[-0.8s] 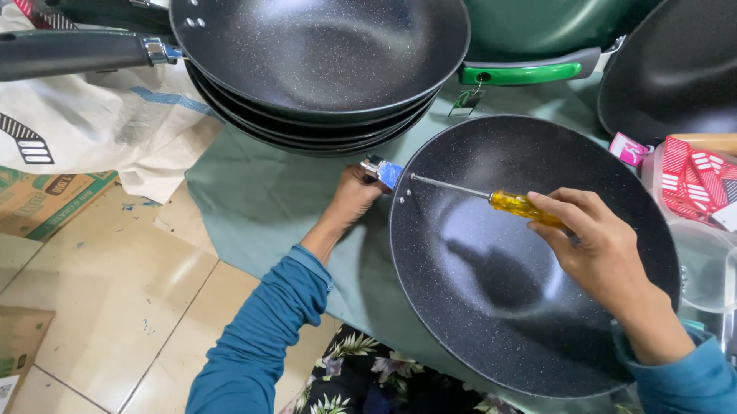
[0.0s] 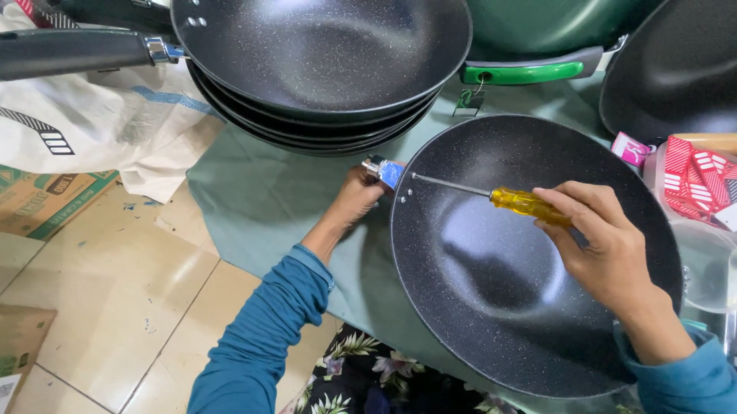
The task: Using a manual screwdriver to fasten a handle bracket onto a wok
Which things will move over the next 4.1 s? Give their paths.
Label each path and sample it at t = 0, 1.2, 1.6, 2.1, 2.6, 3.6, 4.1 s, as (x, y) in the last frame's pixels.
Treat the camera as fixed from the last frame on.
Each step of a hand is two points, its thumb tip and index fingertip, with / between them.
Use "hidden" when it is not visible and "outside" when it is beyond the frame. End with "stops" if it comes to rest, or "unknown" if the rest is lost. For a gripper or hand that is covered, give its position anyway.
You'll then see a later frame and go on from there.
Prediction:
left hand: (399, 182)/(406, 166) (390, 193)/(396, 186) (395, 195)/(398, 190) (391, 200)/(397, 188) (389, 200)/(396, 188) (396, 196)/(400, 184) (389, 195)/(393, 191)
right hand: (541, 220)/(539, 191) (543, 231)/(538, 199) (538, 232)/(532, 201) (545, 234)/(536, 187) (542, 235)/(535, 203) (539, 231)/(537, 202) (530, 235)/(533, 208)

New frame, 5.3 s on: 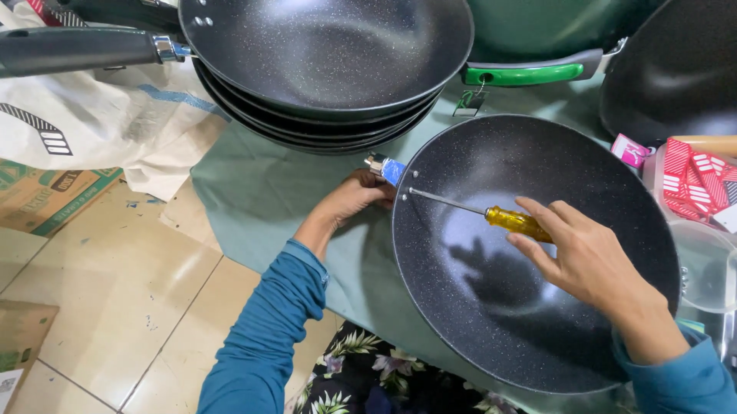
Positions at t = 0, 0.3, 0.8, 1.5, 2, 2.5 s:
right hand: (516, 244)/(518, 200) (524, 239)/(528, 210) (523, 238)/(535, 222) (525, 239)/(525, 204) (536, 234)/(529, 188) (532, 233)/(532, 206)

